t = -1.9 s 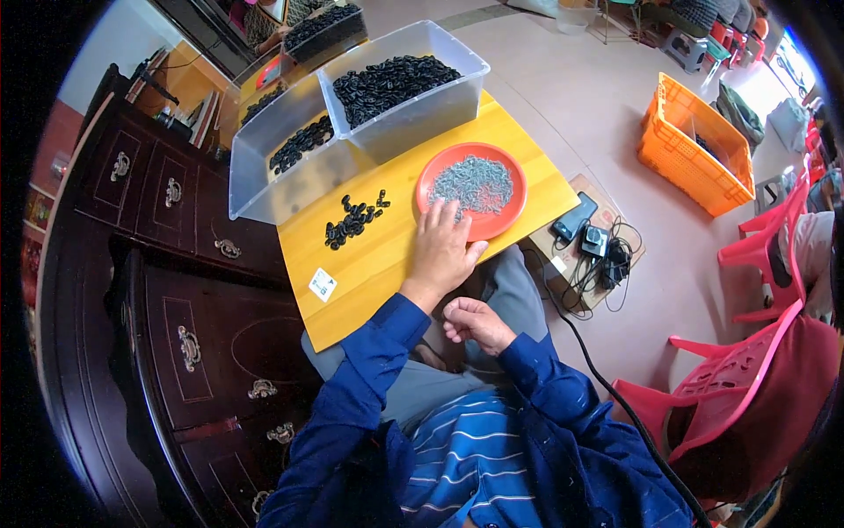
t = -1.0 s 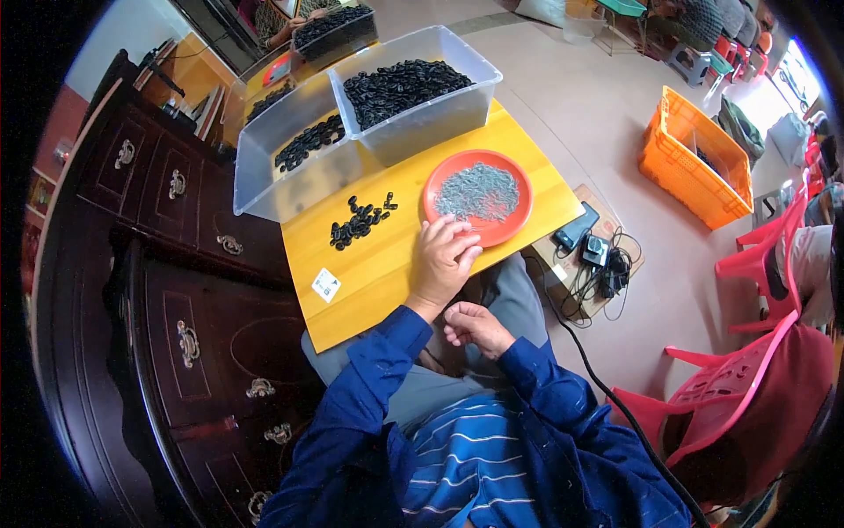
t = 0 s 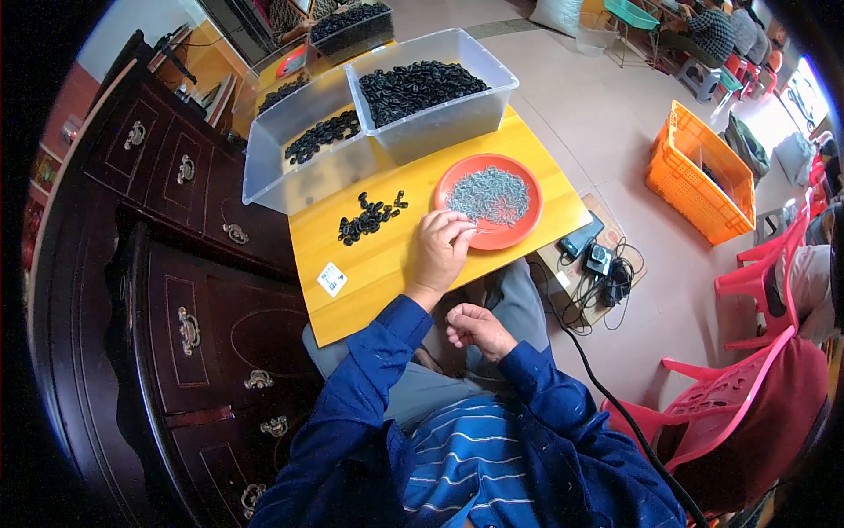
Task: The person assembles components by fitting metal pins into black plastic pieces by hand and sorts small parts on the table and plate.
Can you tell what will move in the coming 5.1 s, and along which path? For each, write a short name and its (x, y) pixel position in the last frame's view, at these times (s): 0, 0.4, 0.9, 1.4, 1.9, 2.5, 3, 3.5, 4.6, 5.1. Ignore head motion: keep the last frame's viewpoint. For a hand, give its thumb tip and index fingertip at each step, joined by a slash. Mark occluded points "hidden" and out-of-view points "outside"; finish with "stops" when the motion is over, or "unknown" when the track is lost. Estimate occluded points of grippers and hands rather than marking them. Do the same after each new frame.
small metal pin: (476, 230) (469, 228) (387, 274) (375, 268) (380, 271) stops
left hand: (470, 231)/(471, 227) (463, 230)/(462, 229) (379, 269)/(383, 270) (371, 273)/(374, 270) (375, 274)/(379, 271) (375, 272)/(379, 271) (376, 273)/(379, 272) (376, 274)/(380, 274) (350, 260)/(345, 244) (356, 260)/(353, 247)
right hand: (452, 316)/(452, 322) (452, 316)/(453, 321) (409, 291)/(407, 297) (387, 270)/(382, 266) stops

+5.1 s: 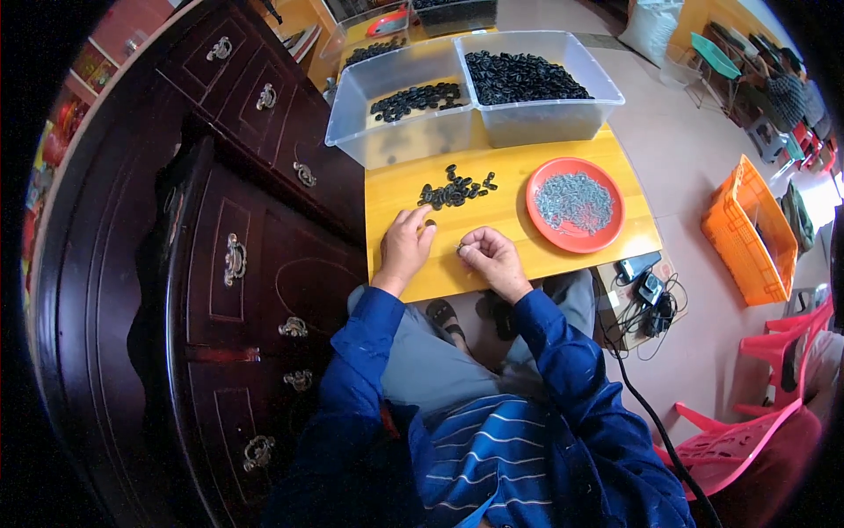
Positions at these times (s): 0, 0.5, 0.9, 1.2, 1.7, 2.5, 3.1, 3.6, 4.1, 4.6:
black oval plastic shell: (430, 223) (431, 231) (432, 237) (432, 243) (439, 250) (446, 252) stops
left hand: (430, 229)/(430, 215) (429, 228)/(425, 225) (435, 247)/(435, 241) (439, 252)/(436, 239) (446, 258)/(444, 244) (451, 261)/(448, 245) (453, 263)/(451, 246) stops

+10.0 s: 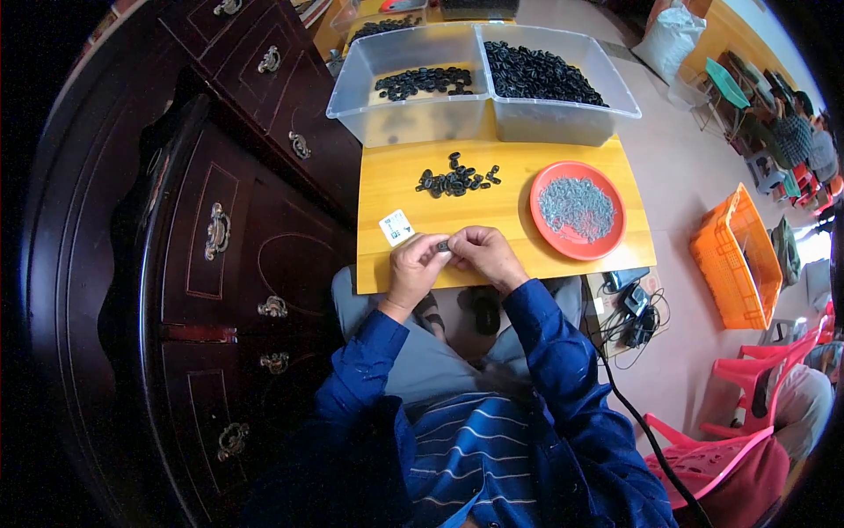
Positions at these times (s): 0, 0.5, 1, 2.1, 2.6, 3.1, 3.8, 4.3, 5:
left hand: (445, 254)/(446, 238) (438, 244)/(441, 242) (420, 137)/(417, 118) (493, 211)/(492, 188) (495, 277)/(499, 247) (490, 284)/(490, 280) (524, 276)/(521, 274) (555, 257)/(564, 230) (566, 259)/(571, 242)
right hand: (452, 239)/(450, 248) (450, 241)/(449, 250) (453, 238)/(451, 246) (491, 253)/(482, 255) (516, 268)/(506, 270) (516, 274)/(507, 274) (528, 282)/(522, 285) (527, 290)/(523, 291) (535, 287)/(530, 286)

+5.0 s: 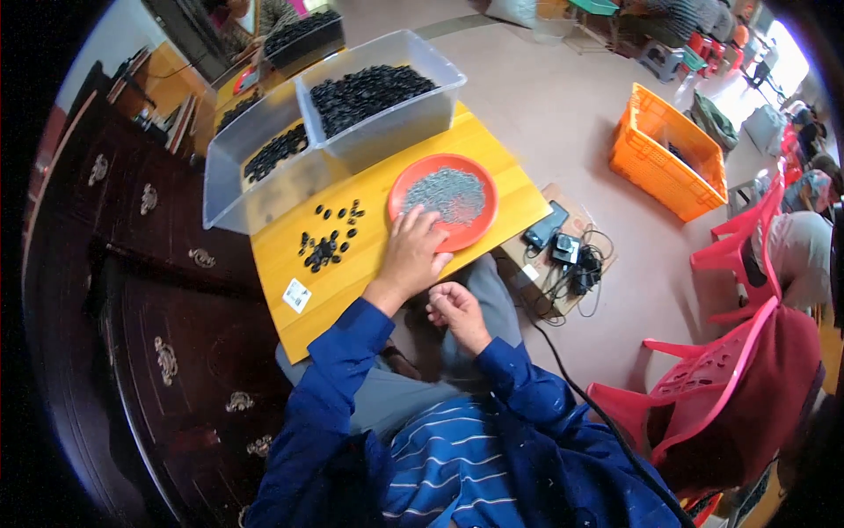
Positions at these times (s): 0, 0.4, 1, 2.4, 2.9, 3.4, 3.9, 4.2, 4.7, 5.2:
small metal pin: hidden hidden hidden (362, 281) (350, 286) (338, 290) (326, 295) stops
left hand: (447, 256)/(444, 239) (439, 264)/(436, 249) (439, 262)/(432, 251) (358, 283)/(357, 284) (314, 300)/(315, 296) (321, 294)/(320, 288) (324, 298)/(313, 283) stops
right hand: (434, 295)/(431, 295) (428, 300)/(424, 301) (427, 300)/(424, 300) (389, 296)/(388, 296) (326, 282)/(327, 281) (340, 287)/(338, 286) (338, 291)/(336, 287) stops

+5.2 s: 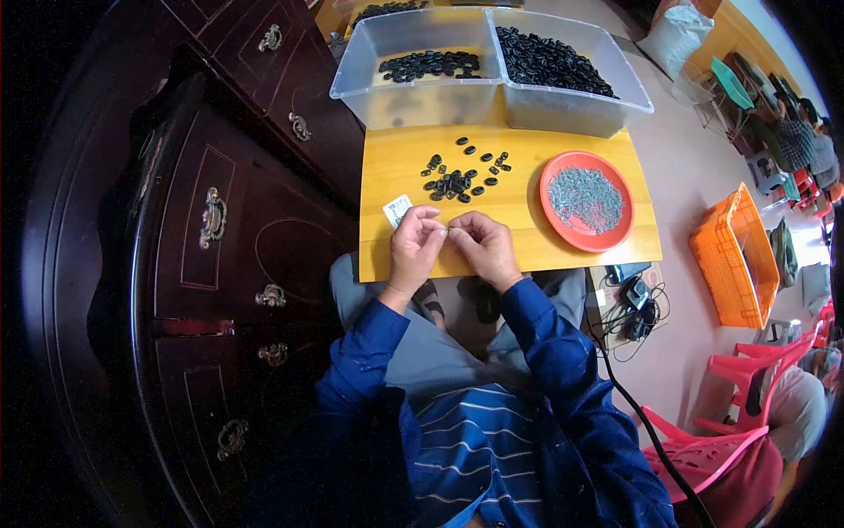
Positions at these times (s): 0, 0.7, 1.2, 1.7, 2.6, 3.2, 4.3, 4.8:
small metal pin: (446, 228) (445, 225) (458, 221) (471, 218) (461, 221) (483, 210) (477, 215) (468, 217)
small black plastic insert: (450, 228) hidden hidden (472, 218) (464, 223) (484, 213) (479, 216) (471, 219)
black oval plastic shell: (464, 198) (464, 198) (464, 198) (464, 198) (464, 198) (464, 198) (445, 207) (453, 215)
left hand: (443, 230)/(437, 213) (443, 232)/(439, 210) (441, 233)/(441, 215) (445, 228)/(442, 210) (456, 223)/(454, 225) (461, 211)/(461, 197) (447, 212)/(450, 198) (456, 224)/(457, 204)
right hand: (453, 232)/(452, 227) (451, 230)/(451, 227) (452, 231)/(452, 231) (476, 214)/(473, 211) (467, 223)/(465, 220) (489, 213)/(487, 208) (482, 216)/(480, 214) (475, 218)/(473, 214)

